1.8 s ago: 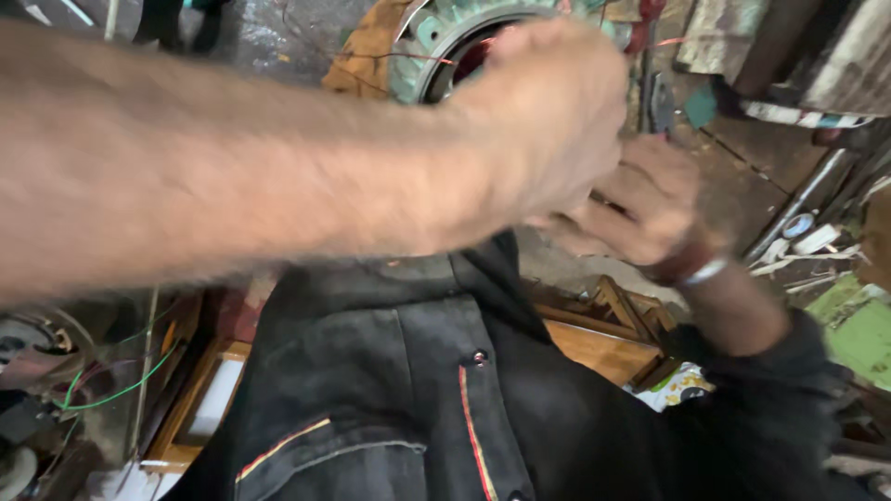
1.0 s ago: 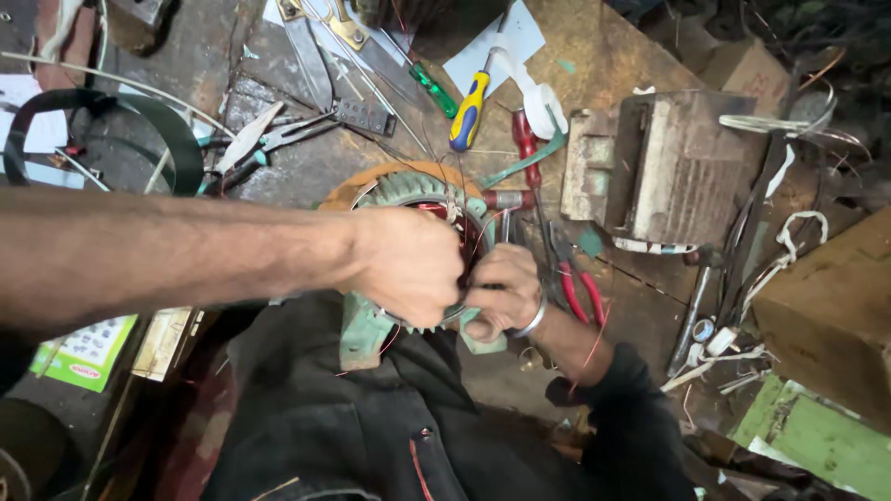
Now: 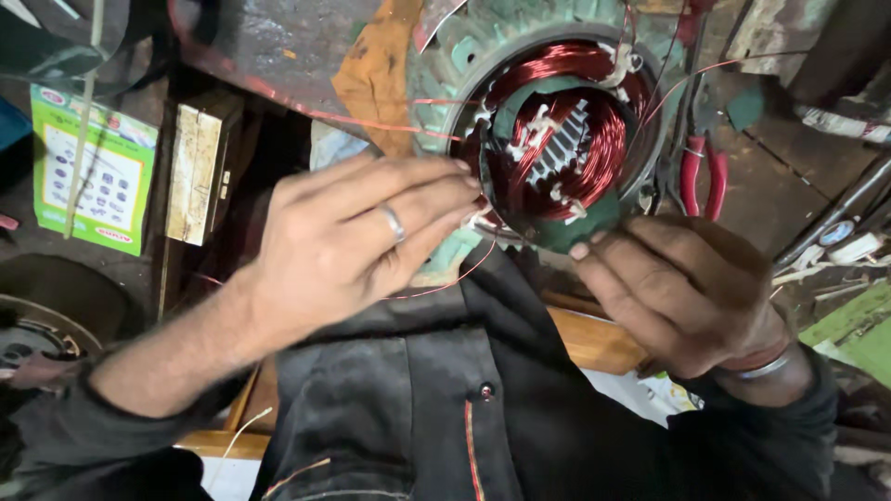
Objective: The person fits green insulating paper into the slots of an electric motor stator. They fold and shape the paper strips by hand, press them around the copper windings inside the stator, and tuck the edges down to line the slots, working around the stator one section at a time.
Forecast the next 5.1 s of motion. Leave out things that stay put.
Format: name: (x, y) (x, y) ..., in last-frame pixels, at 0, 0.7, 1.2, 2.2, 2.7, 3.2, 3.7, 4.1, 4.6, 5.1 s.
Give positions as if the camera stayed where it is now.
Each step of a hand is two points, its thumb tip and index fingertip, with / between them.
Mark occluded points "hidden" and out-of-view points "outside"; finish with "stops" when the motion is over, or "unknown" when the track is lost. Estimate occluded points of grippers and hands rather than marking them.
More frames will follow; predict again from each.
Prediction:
green insulating paper strip: (557, 160) (567, 154) (556, 139) (641, 128) (659, 143) (635, 171) (616, 168) (552, 248) (548, 209) (556, 232)
left hand: (456, 219)/(466, 192) (515, 243)/(473, 74) (444, 270)/(487, 92) (484, 191)/(445, 186) (530, 159)/(502, 141) (536, 194)/(502, 170) (528, 205)/(500, 183) (508, 193)/(495, 175) (477, 158)/(480, 152) (459, 175)/(464, 162)
right hand: (594, 264)/(586, 247) (566, 276)/(551, 240) (561, 248)/(560, 234) (532, 241)/(553, 221) (531, 256)/(561, 253) (509, 269)/(548, 277) (512, 254)/(535, 254) (524, 255)/(552, 257) (508, 260)/(542, 271) (512, 254)/(537, 259)

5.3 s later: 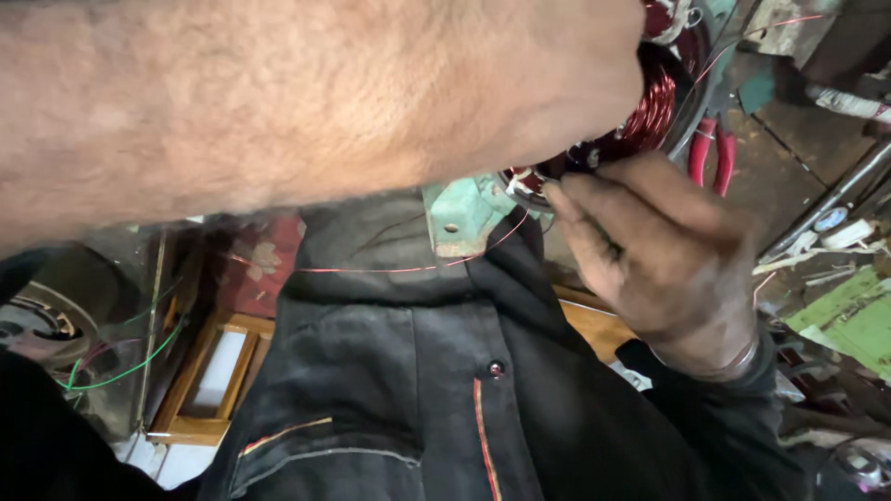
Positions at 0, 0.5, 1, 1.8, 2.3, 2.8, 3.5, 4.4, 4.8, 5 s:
green insulating paper strip: (665, 77) (597, 111) (597, 110) (617, 118) (618, 140) (615, 116) (650, 79) (586, 166) (613, 168) (613, 166)
left hand: (467, 105)/(473, 86) (460, 212)/(501, 148) (461, 204)/(499, 151) (461, 226)/(455, 178) (482, 187)/(515, 130) (478, 182)/(529, 134) (490, 203)/(535, 152) (520, 185)/(537, 170) (541, 201)/(562, 179) (533, 197)/(557, 170)
right hand: (549, 202)/(573, 188) (560, 210)/(574, 180) (569, 236)/(577, 211) (660, 234)/(640, 194) (629, 248)/(628, 234) (637, 168)/(630, 167) (617, 156)/(620, 129) (659, 159)/(641, 156) (674, 152)/(652, 151) (676, 162)/(656, 144)

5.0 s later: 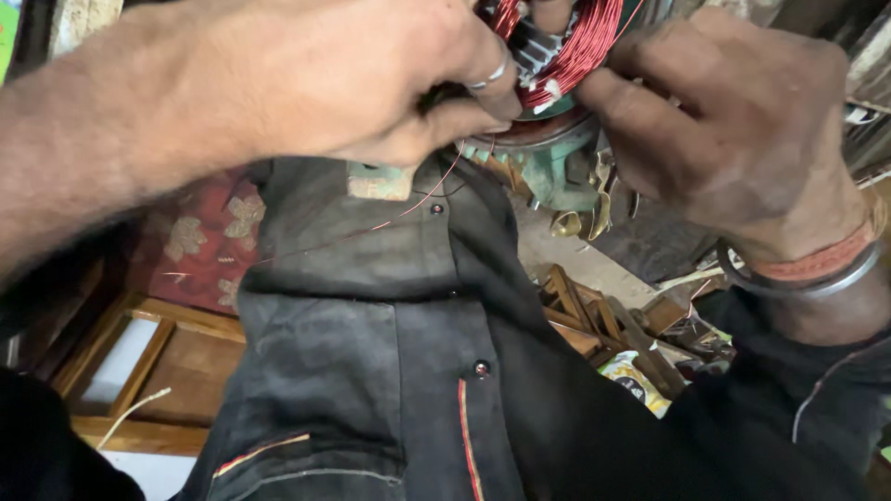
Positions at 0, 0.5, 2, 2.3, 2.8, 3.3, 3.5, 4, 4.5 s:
green insulating paper strip: (550, 109) (539, 115) hidden (489, 76) (608, 8) (572, 19) (570, 9) (566, 54) (566, 34)
left hand: (460, 139)/(490, 110) (459, 116)/(484, 96) (476, 110)/(525, 58) (465, 108)/(513, 35) (469, 81)/(510, 72) (459, 66)/(495, 25) (418, 52)/(431, 12) (498, 34)/(475, 6) outside
right hand: (618, 114)/(597, 83) (584, 131)/(571, 111) (517, 122)/(563, 97) (536, 127)/(545, 116) (521, 141)/(544, 132) (525, 181)/(522, 137) (519, 180)/(523, 136) (523, 153)/(559, 146) (518, 150)/(540, 133)

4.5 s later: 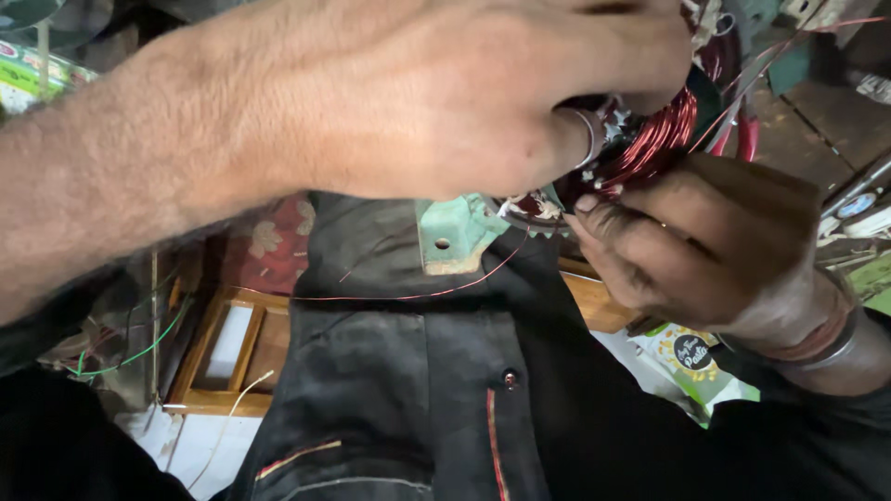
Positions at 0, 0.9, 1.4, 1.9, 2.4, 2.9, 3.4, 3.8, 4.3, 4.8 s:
green insulating paper strip: (633, 139) (637, 133) (639, 129) (634, 110) (628, 88) (595, 149) (616, 171) (628, 182) (645, 186) (620, 159)
left hand: (602, 120)/(623, 83) (589, 184)/(594, 133) (510, 170)/(502, 122) (484, 132)/(473, 100) (444, 195)/(490, 138) (472, 237)/(516, 207) (491, 248)/(522, 205) (501, 244)/(524, 214) (488, 240)/(538, 199) (476, 249)/(515, 202)
right hand: (582, 222)/(605, 214) (595, 201)/(599, 186) (589, 214)/(592, 199) (599, 220)/(603, 195) (563, 254)/(589, 215) (618, 247)/(596, 232) (622, 262)/(621, 258) (641, 267)/(631, 254) (649, 265)/(648, 261) (637, 244)/(630, 238)

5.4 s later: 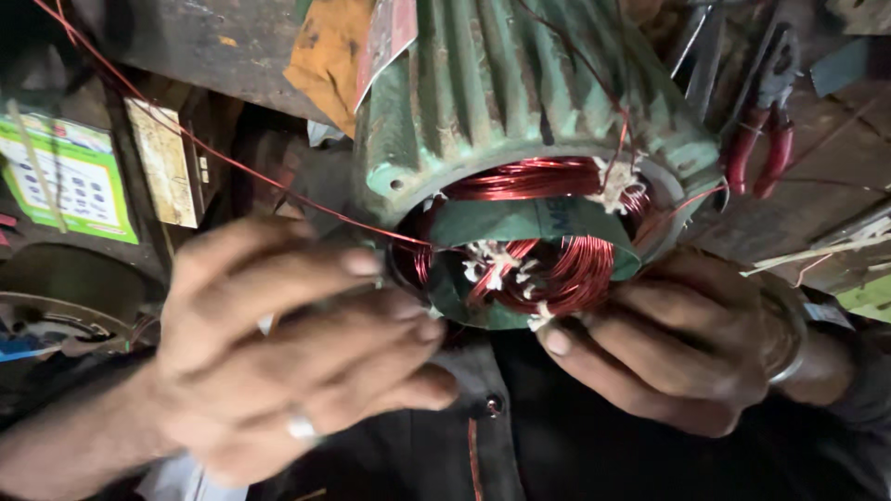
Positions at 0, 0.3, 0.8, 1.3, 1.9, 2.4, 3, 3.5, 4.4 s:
green insulating paper strip: (529, 250) (532, 224) (526, 241) (528, 221) (614, 268) (596, 249) (585, 245) (574, 249) (564, 273)
left hand: (437, 382)/(428, 330) (476, 299)/(334, 169) (497, 259)/(419, 163) (483, 304)/(422, 215) (424, 287)/(472, 248) (435, 284)/(499, 242) (446, 280)/(511, 257) (443, 337)/(468, 328) (436, 355)/(471, 351)
right hand: (574, 334)/(568, 337) (520, 359)/(529, 295) (540, 356)/(558, 268) (569, 354)/(559, 269) (577, 326)/(598, 334) (614, 327)/(604, 322) (617, 324)/(601, 315) (636, 338)/(615, 319) (635, 349)/(600, 320)

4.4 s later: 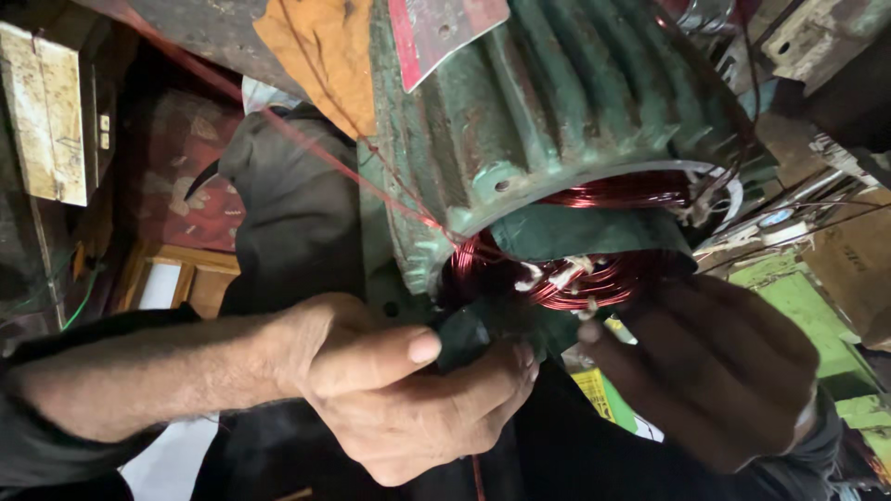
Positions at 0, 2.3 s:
green insulating paper strip: (571, 271) (566, 207)
left hand: (448, 354)/(486, 350) (506, 277)/(537, 88)
right hand: (622, 340)/(599, 316) (568, 248)/(714, 156)

